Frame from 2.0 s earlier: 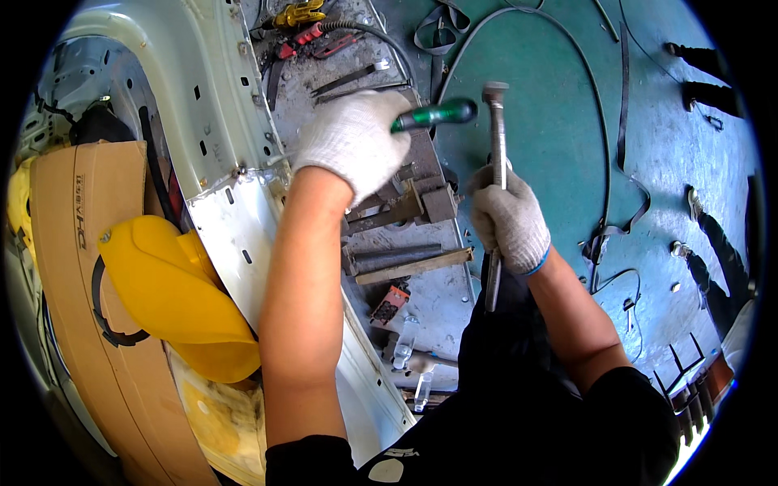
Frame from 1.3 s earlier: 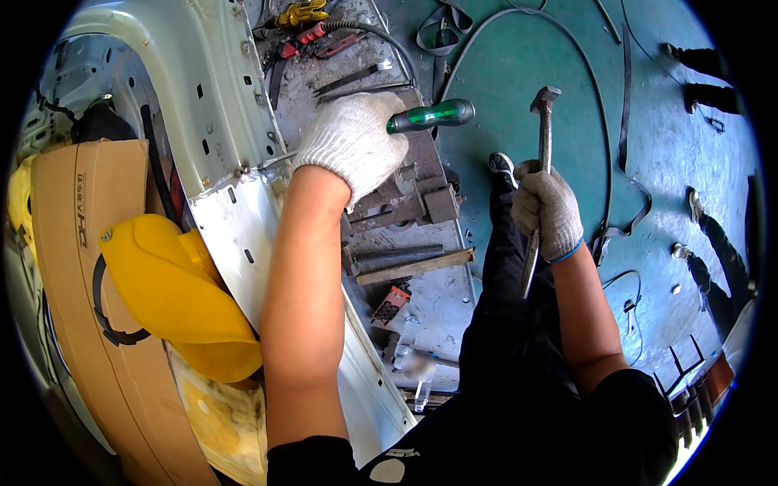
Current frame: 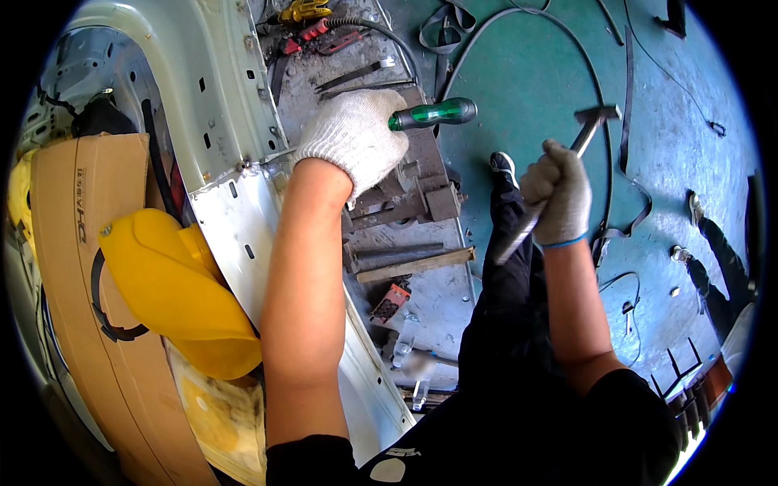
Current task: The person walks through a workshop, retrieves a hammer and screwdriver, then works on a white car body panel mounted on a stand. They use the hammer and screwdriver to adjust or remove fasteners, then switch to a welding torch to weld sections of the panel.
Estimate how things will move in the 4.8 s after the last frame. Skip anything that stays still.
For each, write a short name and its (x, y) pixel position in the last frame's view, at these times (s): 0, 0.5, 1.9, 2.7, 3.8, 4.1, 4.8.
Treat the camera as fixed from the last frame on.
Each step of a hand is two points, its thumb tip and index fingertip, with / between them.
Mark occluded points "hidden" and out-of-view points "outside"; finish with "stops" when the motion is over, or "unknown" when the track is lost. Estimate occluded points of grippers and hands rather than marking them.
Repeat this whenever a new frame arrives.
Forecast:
green-handled screwdriver: (404, 119) (408, 124) (406, 89) (403, 74) (408, 76) (415, 82) (409, 77)
metal hammer: (563, 174) (552, 178) (551, 169) (519, 161) (551, 139) (544, 161) (617, 136)
left hand: (395, 133)/(392, 118) (405, 141)/(398, 118) (411, 100)/(397, 76) (406, 89)/(388, 70) (408, 90)/(395, 77) (413, 94)/(397, 79) (408, 91)/(395, 70)
right hand: (550, 151)/(542, 149) (536, 171)/(531, 167) (531, 165)/(521, 158) (492, 173)/(486, 164) (520, 148)/(509, 135) (508, 184)/(499, 166) (601, 120)/(583, 100)

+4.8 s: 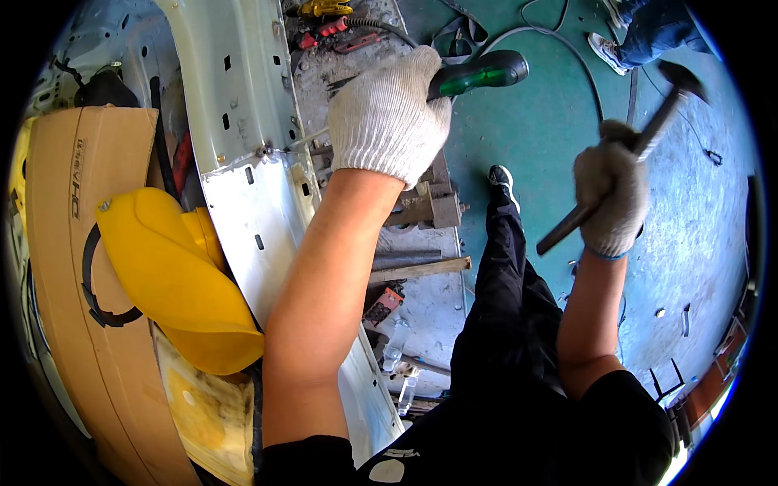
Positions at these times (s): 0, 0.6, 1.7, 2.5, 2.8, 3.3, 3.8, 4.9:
green-handled screwdriver: (440, 83) (440, 81) (451, 95) (446, 87) (461, 117) (463, 136) (504, 124) (426, 144)
metal hammer: (626, 160) (581, 169) (564, 168) (590, 174) (574, 190) (531, 198) (572, 155) (521, 92)
left hand: (438, 96)/(427, 74) (439, 94)/(427, 73) (447, 103)/(431, 86) (444, 95)/(428, 83) (463, 119)/(448, 106) (458, 146)/(447, 128) (488, 137)/(474, 124) (425, 156)/(410, 135)
right hand: (614, 144)/(598, 124) (561, 172)/(550, 161) (545, 169)/(538, 159) (561, 161)/(551, 152) (555, 189)/(547, 182) (517, 205)/(508, 203) (544, 146)/(542, 149) (524, 93)/(522, 93)

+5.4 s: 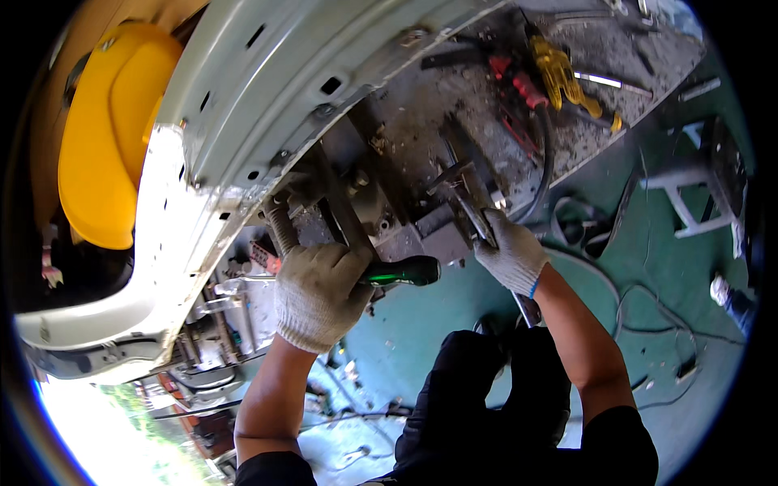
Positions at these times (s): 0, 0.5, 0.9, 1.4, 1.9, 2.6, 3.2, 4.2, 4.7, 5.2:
green-handled screwdriver: (371, 273) (364, 238) (371, 236) (416, 163) (402, 132) (380, 131) (372, 139) (355, 164) (350, 151) (340, 137)
metal hammer: (489, 237) (470, 192) (466, 193) (460, 226) stops
left hand: (364, 280)/(366, 259) (360, 247)/(350, 234) (365, 247)/(353, 233) (351, 267)/(327, 261) (322, 261)/(320, 270) (321, 261)/(319, 272) (319, 258)/(318, 271) (305, 272)/(311, 282) (307, 269)/(312, 275) (302, 266)/(311, 271)
right hand: (482, 241)/(487, 219) (435, 184)/(433, 163) (441, 177)/(448, 157) (439, 194)/(433, 162) (417, 155)/(414, 123) (380, 151)/(387, 135) (368, 156)/(384, 138) (354, 187)/(369, 158) (385, 127)/(372, 152) (395, 112)/(373, 125)

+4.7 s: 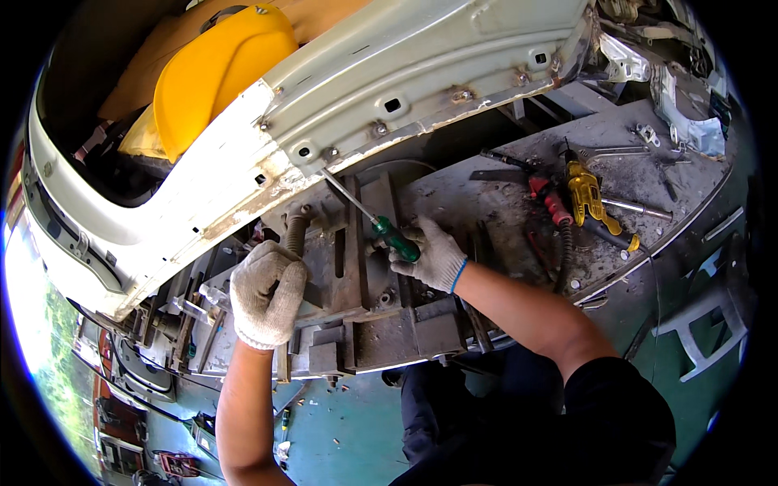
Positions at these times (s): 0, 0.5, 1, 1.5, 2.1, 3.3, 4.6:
green-handled screwdriver: (381, 225) (377, 209) (397, 194) (378, 191) (381, 190) (392, 181) (400, 180)
left hand: (297, 268)/(297, 283) (294, 266)/(299, 281) (309, 259)/(307, 271) (305, 265)/(302, 275) (307, 263)/(306, 272) (312, 253)/(306, 269) (323, 256)/(308, 276)
right hand: (419, 215)/(399, 235) (432, 204)/(409, 210) (446, 204)/(423, 210) (376, 216)/(384, 197) (378, 211)/(387, 200) (392, 207)/(397, 196) (395, 195)/(404, 185)

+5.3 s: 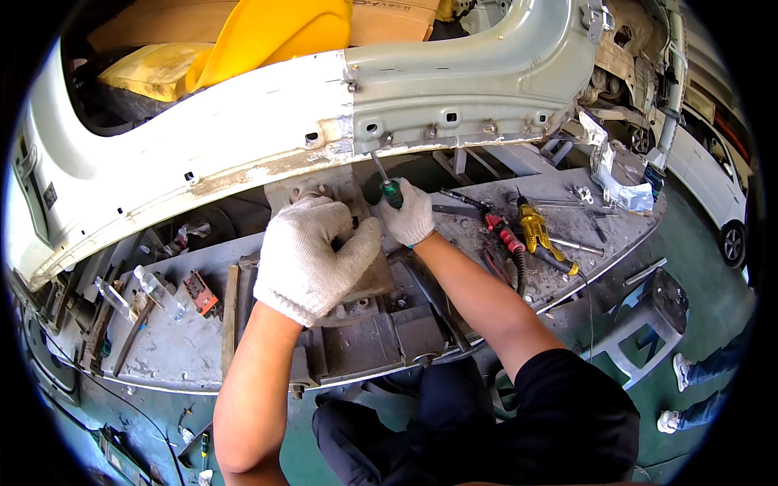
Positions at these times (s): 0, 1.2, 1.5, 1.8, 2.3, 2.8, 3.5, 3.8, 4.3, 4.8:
left hand: (371, 227)/(340, 247) (363, 222)/(334, 241) (363, 211)/(333, 230) (357, 211)/(329, 230) (354, 210)/(334, 229) (353, 209)/(334, 228) (353, 208)/(330, 231) (349, 205)/(331, 227) stops
right hand: (381, 196)/(389, 188) (378, 194)/(387, 181) (379, 194)/(389, 185) (378, 206)/(386, 194) (379, 213)/(389, 203) (379, 206)/(384, 195) (377, 204)/(382, 195) (378, 202)/(389, 194) (380, 198)/(386, 190) (384, 207)/(391, 198)

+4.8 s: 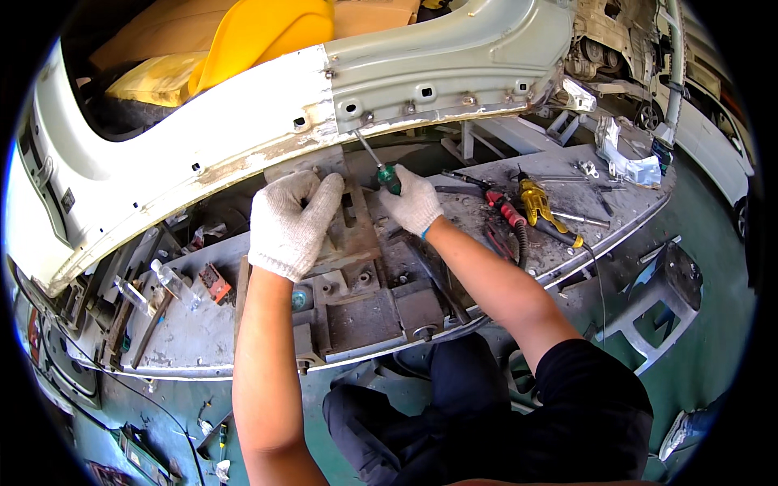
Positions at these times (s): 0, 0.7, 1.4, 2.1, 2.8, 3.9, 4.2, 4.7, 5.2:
green-handled screwdriver: (384, 173) (388, 170) (387, 165) (388, 163) (390, 183) (438, 177) (416, 168) (411, 172) (399, 173)
left hand: (336, 181)/(320, 206) (339, 179)/(324, 205) (334, 184)/(321, 209) (349, 183)/(329, 210) (334, 178)/(317, 207) (385, 130)/(408, 139) (377, 125)/(401, 130) (370, 122)/(395, 126) (365, 122)/(393, 128)
right hand: (384, 189)/(390, 180) (384, 183)/(393, 176) (378, 173)/(390, 168) (380, 168)/(388, 159) (383, 194)/(396, 189) (457, 221)/(460, 244) (431, 193)/(447, 246) (423, 222)/(449, 213) (402, 216)/(431, 217)

